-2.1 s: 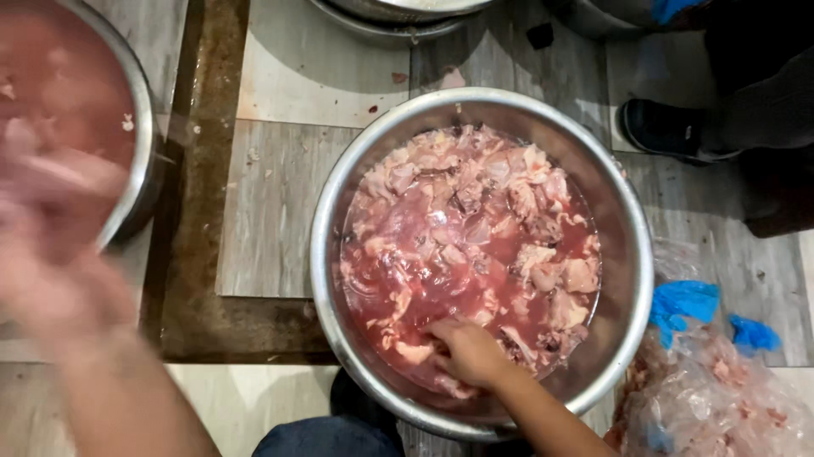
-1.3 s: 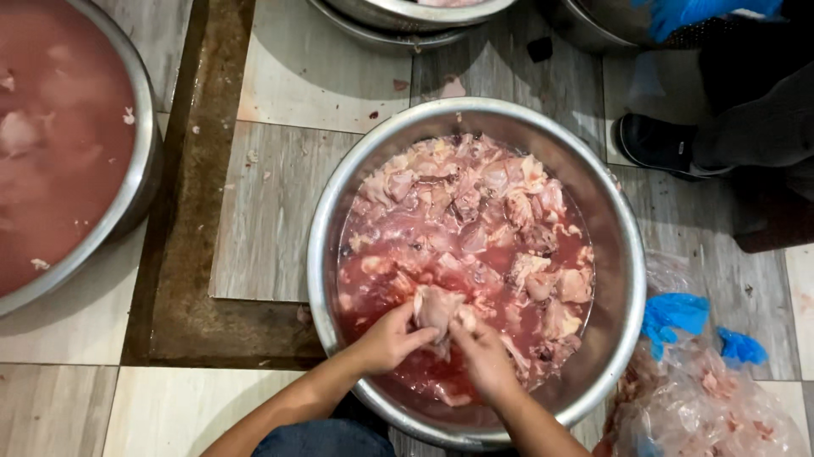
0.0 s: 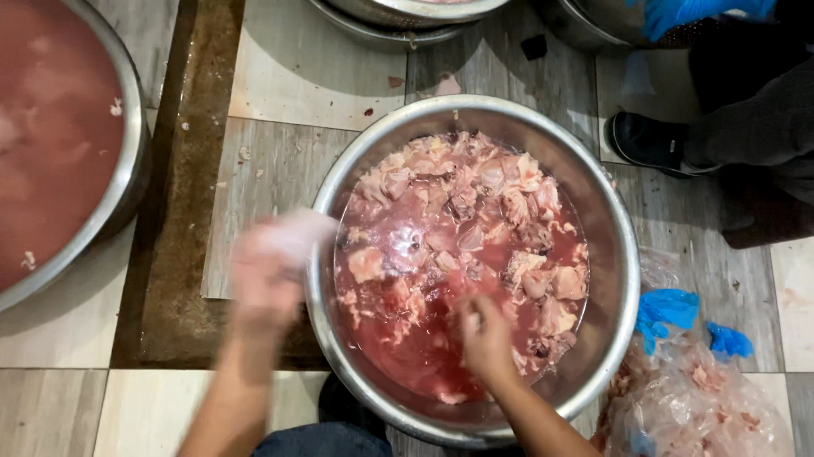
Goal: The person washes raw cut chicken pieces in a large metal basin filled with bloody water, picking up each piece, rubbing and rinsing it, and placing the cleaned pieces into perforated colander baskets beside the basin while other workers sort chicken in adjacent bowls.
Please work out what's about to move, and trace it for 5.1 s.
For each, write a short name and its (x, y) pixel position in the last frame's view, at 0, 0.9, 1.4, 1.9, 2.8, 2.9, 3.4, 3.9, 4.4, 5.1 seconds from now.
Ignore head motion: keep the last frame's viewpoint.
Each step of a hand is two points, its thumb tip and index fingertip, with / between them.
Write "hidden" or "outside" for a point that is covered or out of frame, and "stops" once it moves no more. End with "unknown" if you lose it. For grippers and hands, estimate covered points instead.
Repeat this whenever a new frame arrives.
pale raw chicken piece: (293, 237) (7, 223) stops
raw chicken piece with loose skin: hidden (420, 294) (432, 312) (432, 331) (373, 277) (347, 265) hidden hidden hidden hidden
pink raw chicken piece: hidden hidden hidden hidden hidden hidden (555, 285) (477, 296) (440, 342) (444, 319)
left hand: (268, 245)/(274, 228) (417, 306)/(424, 303) (429, 328)/(440, 328) (418, 325)/(438, 313) (374, 273)/(388, 269) (329, 256)/(348, 251) (172, 237)/(170, 218) (417, 348)/(413, 324) (433, 329)/(427, 304) (436, 320)/(444, 311)
right hand: (461, 312)/(452, 309) (426, 347)/(426, 315) (439, 315)/(434, 302) (449, 313)/(439, 323) (433, 362)/(429, 373) (443, 369)/(438, 380) (549, 298)/(569, 265) (483, 299)/(485, 282) (447, 330)/(451, 320) (465, 305)/(456, 310)

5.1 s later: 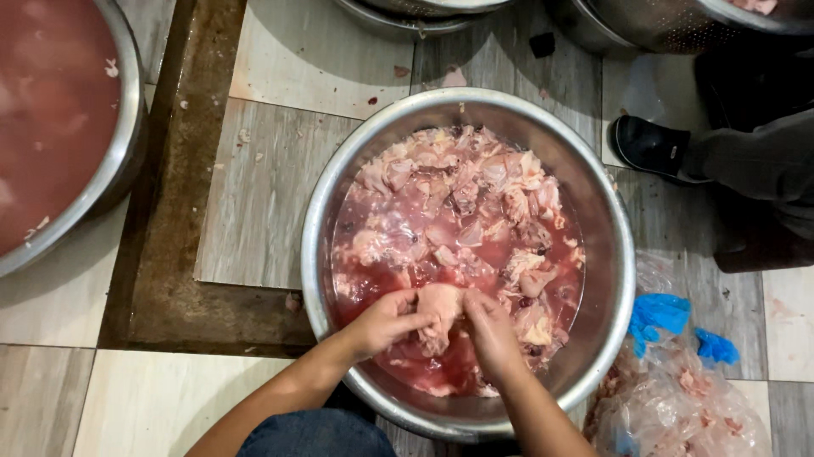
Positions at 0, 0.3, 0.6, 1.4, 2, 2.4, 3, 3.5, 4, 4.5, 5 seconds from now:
pink raw chicken piece: (438, 312) (414, 285) (240, 191) hidden hidden hidden hidden hidden hidden hidden hidden
small raw chicken piece: hidden hidden hidden (415, 324) (404, 304) (418, 301) (415, 306) (412, 312) (428, 328) (420, 312) (415, 318)
left hand: (429, 313)/(438, 305) (407, 292)/(410, 274) (232, 207)/(236, 184) (417, 321)/(418, 307) (405, 288)/(419, 308) (401, 295)/(417, 284) (421, 321)/(426, 298) (413, 317)/(418, 299) (420, 340)/(432, 317) (424, 319)/(429, 305) (426, 329)/(436, 303)
right hand: (459, 300)/(450, 305) (433, 323)/(426, 328) (474, 308)/(476, 303) (453, 359)/(449, 345) (416, 333)/(422, 303) (438, 313)/(431, 312) (427, 313)/(438, 313) (457, 315)/(455, 321) (444, 300)/(418, 300) (437, 313)/(427, 313) (443, 305)/(435, 306)

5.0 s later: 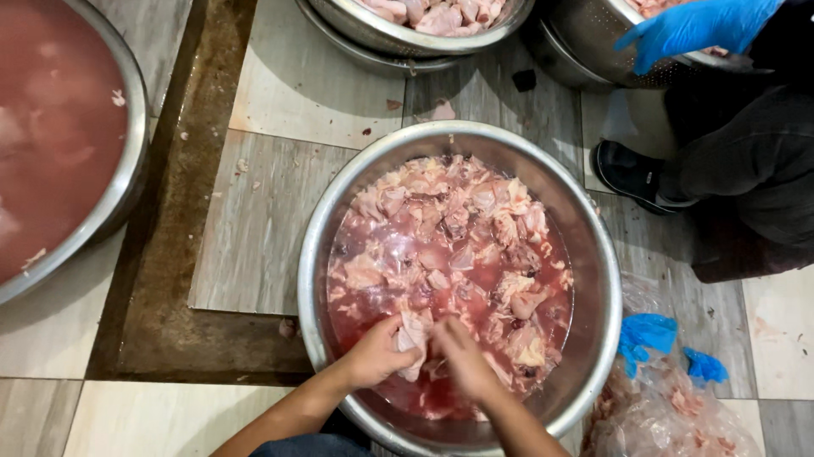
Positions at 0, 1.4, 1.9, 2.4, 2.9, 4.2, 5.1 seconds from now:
small raw chicken piece: (411, 340) (479, 337) (516, 339) (42, 181) (95, 155) stops
raw chicken drumstick: hidden hidden hidden hidden (432, 335) (459, 256) (405, 249)
left hand: (421, 351)/(430, 325) (516, 330)/(525, 304) (533, 357)/(533, 316) (81, 206)/outside (450, 348)/(391, 325) (430, 239)/(441, 223) (393, 224)/(392, 213)
right hand: (437, 327)/(429, 329) (504, 343)/(493, 331) (585, 338)/(589, 361) (505, 303)/(504, 297) (423, 376)/(421, 365) (513, 255)/(487, 241) (428, 322)/(420, 336)

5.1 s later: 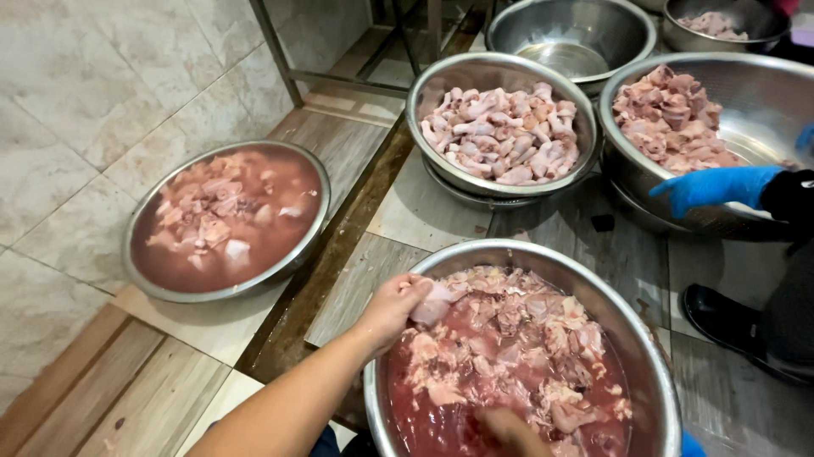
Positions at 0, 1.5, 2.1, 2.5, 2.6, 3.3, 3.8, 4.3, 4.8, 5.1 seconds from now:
raw chicken drumstick: (431, 303) (458, 332) (327, 292) (398, 316) (402, 318) (226, 221) (235, 231) stops
raw chicken thigh with skin: hidden hidden hidden hidden hidden hidden hidden (432, 368) (442, 314) (442, 333)
left hand: (426, 285)/(430, 281) (457, 332)/(466, 318) (333, 283)/(349, 289) (394, 321)/(409, 317) (398, 321)/(410, 316) (265, 240)/(230, 240) (363, 292)/(341, 276) (426, 352)/(408, 337) (447, 304)/(452, 299) (441, 349)/(446, 312)
right hand: (464, 404)/(455, 416) (496, 303)/(474, 310) (475, 343)/(476, 313) (427, 338)/(423, 352) (439, 335)/(440, 352) (448, 405)/(446, 404) outside (437, 370)/(430, 349) (456, 314)/(452, 308) (458, 323)/(444, 314)

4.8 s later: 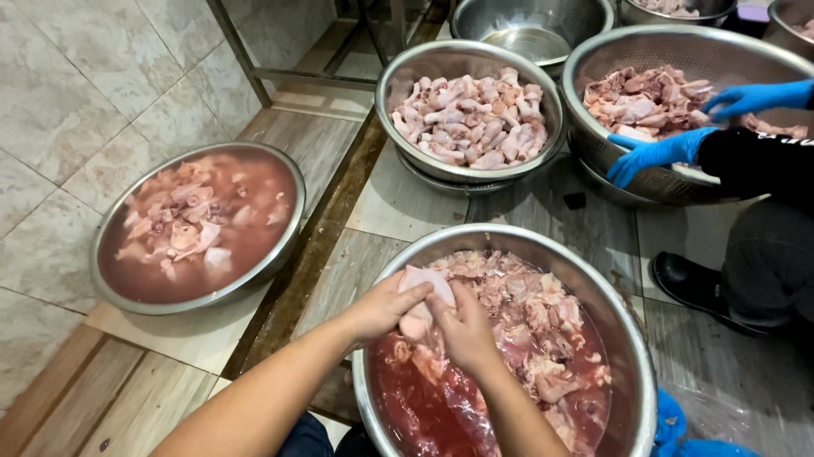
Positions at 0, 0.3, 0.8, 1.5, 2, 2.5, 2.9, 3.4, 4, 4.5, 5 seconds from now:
raw chicken thigh with skin: (424, 298) (424, 316) (422, 312) (437, 314) (420, 309) (411, 354) (456, 318) (475, 300) (392, 326) (426, 318) (372, 295)
left hand: (428, 287)/(433, 284) (424, 332)/(428, 296) (423, 297)/(434, 288) (440, 306)/(438, 292) (417, 262)/(425, 274) (373, 236)/(384, 240) (451, 303)/(449, 304) (442, 287)/(447, 281) (402, 250)/(406, 262) (401, 237)/(419, 258) (361, 212)/(382, 227)
right hand: (438, 297)/(433, 292) (439, 305)/(425, 298) (441, 298)/(433, 281) (451, 287)/(429, 293) (428, 304)/(432, 316) (427, 317)/(429, 334) (479, 279)/(467, 295) (520, 268)/(504, 275) (397, 338)/(406, 339) (454, 293)/(448, 308) (529, 323)/(543, 314)

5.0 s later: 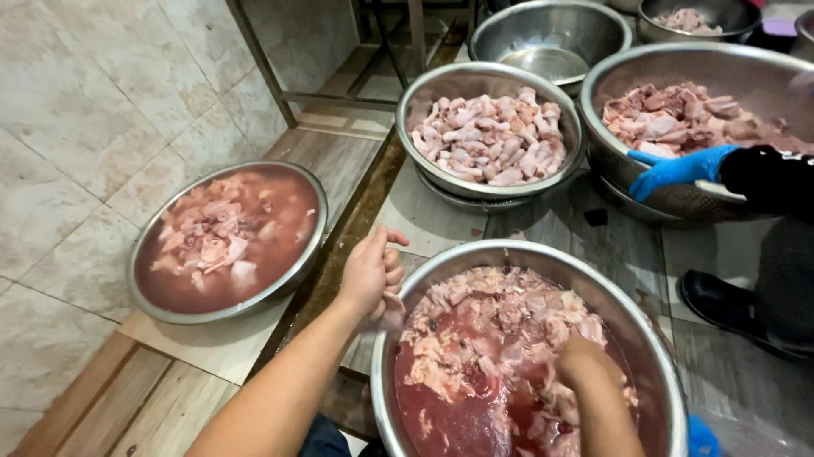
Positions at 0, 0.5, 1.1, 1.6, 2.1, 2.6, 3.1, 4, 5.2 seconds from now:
raw chicken thigh with skin: (389, 308) (420, 322) (456, 334) (457, 332) (458, 334) (456, 347) (452, 336) (449, 344) (454, 348)
left hand: (380, 227)/(399, 242) (402, 247)/(425, 264) (464, 316)/(464, 314) (463, 321)/(467, 317) (464, 312)/(469, 307) (464, 324)/(466, 320) (462, 318)/(460, 315) (457, 319)/(453, 315) (463, 325)/(458, 318)
right hand: (549, 342)/(563, 332) (427, 328)/(433, 317) (494, 297)/(488, 299) (476, 312)/(474, 312) (480, 312)/(482, 309) (488, 303)/(484, 304) (471, 316)/(475, 314) (469, 315)/(469, 316) (464, 319)/(471, 313)

